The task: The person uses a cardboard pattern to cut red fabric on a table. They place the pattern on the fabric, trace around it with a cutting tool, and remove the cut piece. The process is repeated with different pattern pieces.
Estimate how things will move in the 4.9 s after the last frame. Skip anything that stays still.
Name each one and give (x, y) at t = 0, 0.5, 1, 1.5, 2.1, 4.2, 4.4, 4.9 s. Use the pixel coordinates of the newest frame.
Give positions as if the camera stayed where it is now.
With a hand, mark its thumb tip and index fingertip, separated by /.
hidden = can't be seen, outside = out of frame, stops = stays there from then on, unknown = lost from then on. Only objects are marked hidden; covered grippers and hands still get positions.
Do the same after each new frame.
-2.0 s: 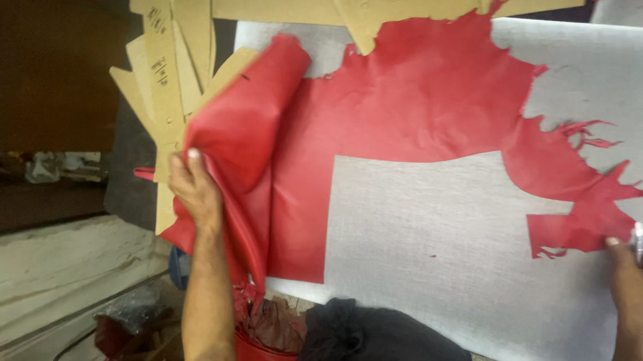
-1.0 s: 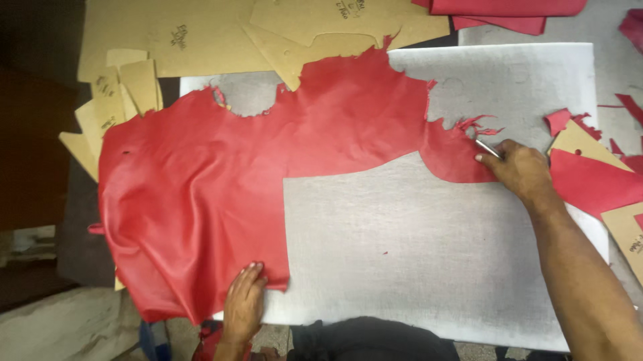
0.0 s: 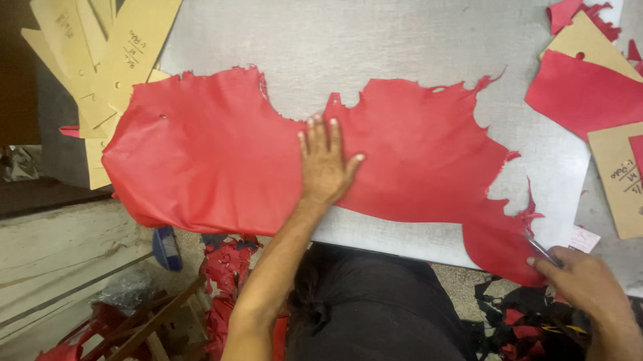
metal cutting knife: (543, 252) (560, 268) hidden hidden (576, 194) stops
left hand: (364, 153)/(331, 116) (505, 242)/(525, 195) (268, 154)/(249, 117) (241, 146)/(225, 108) (239, 146)/(225, 108) (224, 128)/(204, 104) (223, 128)/(202, 104) (210, 129)/(200, 110)
right hand: (536, 264)/(551, 274) (533, 261)/(538, 264) (479, 200)/(503, 187) (308, 187)/(310, 151) (269, 209)/(271, 168) unknown

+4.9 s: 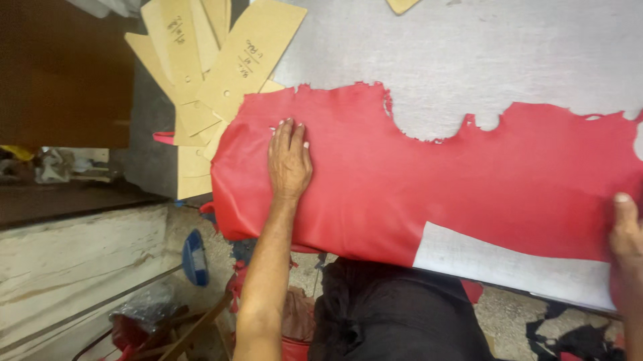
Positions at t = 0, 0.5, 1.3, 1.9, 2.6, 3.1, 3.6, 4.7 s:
long notched cardboard pattern: outside outside outside outside outside outside (344, 106) (446, 191)
left hand: (308, 143)/(302, 123) (289, 182)/(260, 154) (584, 283)/(606, 236) (421, 130)/(409, 92) outside (251, 22)/(248, 23) (297, 195)/(308, 200) (346, 220)/(339, 200)
right hand: (597, 216)/(629, 199) (615, 206)/(629, 192) outside outside unknown

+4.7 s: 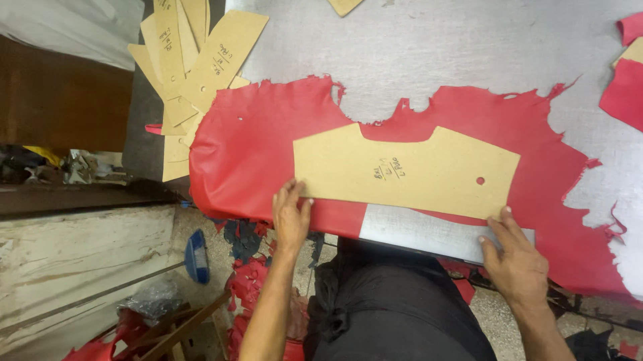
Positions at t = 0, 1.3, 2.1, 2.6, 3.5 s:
long notched cardboard pattern: (397, 172) (442, 174) (437, 175) stops
left hand: (308, 201)/(301, 182) (339, 200)/(337, 182) (331, 196)/(333, 182) (335, 197)/(336, 181) (414, 204)/(415, 167)
right hand: (483, 239)/(492, 218) (527, 246)/(550, 227) (526, 243)/(540, 233) (540, 247)/(547, 237) (395, 135)/(400, 130)

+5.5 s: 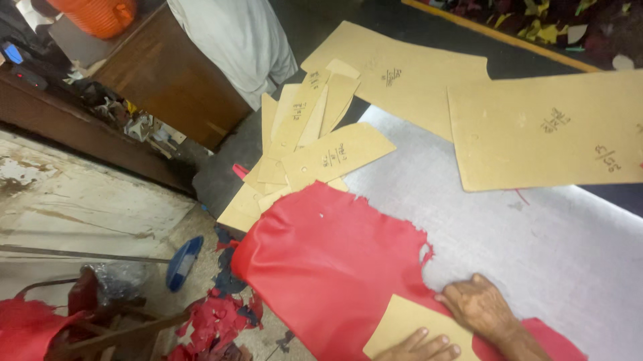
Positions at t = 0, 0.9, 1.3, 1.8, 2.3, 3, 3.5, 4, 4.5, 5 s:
large red leather hide: (387, 281) (387, 281) (387, 281) (387, 281) (387, 281) (377, 292) (355, 314) (337, 313) (324, 319) (313, 319)
long notched cardboard pattern: (432, 336) outside outside outside outside outside stops
left hand: outside/(460, 351) outside/(440, 334) outside outside outside outside outside (236, 298)/(251, 286) (211, 297)/(227, 283) (193, 275)/(211, 259)
right hand: (439, 300)/(451, 300) outside outside outside outside outside outside outside outside outside

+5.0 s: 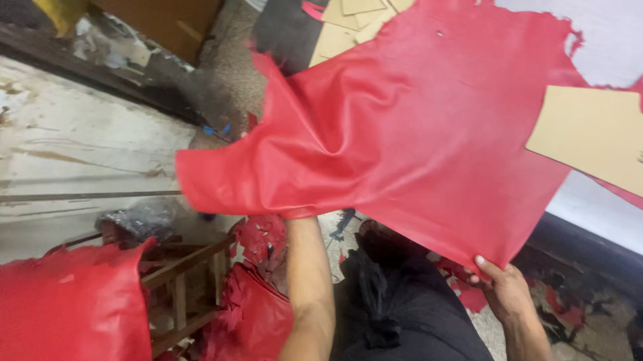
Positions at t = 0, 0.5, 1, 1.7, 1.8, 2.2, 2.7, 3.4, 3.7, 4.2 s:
large red leather hide: (492, 115) (484, 109) (491, 111) (503, 113) (500, 113) (502, 117) (505, 113) (496, 119) stops
left hand: (288, 147)/(297, 130) (281, 154)/(288, 136) (284, 153)/(291, 136) (327, 213)/(319, 206) (327, 213)/(320, 209) (325, 208)/(325, 212) (315, 217)/(311, 213) (315, 211)/(298, 196) (312, 211)/(300, 199) (311, 214)/(307, 212)
right hand: (478, 258)/(473, 254) (477, 253)/(474, 249) (476, 257)/(471, 252) (467, 257)/(458, 255) (466, 257)/(458, 256) (465, 256)/(456, 251) (465, 256)/(457, 253) (480, 261)/(473, 257) (477, 260)/(470, 256) (470, 260)/(462, 257)

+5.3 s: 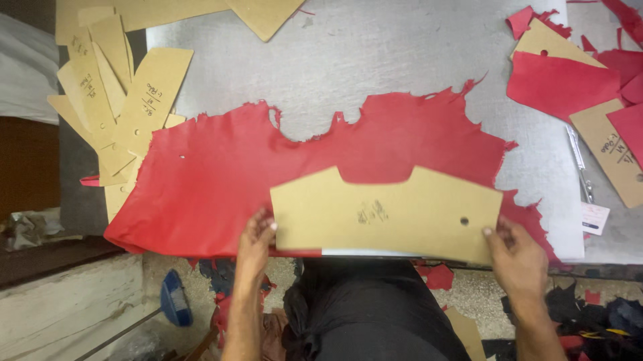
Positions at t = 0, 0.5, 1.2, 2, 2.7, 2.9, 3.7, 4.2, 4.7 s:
long notched cardboard pattern: (380, 215) (412, 214) (391, 152) (382, 181) (381, 180) (380, 181) (394, 181) (399, 181) (400, 185)
left hand: (276, 226)/(269, 212) (272, 214)/(277, 211) (274, 182)/(272, 176) (305, 214)/(286, 181) (304, 216)/(285, 184) (304, 217)/(286, 185) (309, 211)/(294, 183) (318, 209)/(305, 178) (338, 213)/(331, 174)
right hand: (487, 235)/(502, 223) (552, 208)/(536, 192) (514, 166)/(526, 148) (486, 223)/(489, 213) (480, 216)/(484, 208) (483, 217)/(484, 211) (502, 235)/(505, 225) (511, 229)/(519, 223) (512, 238)/(519, 230)

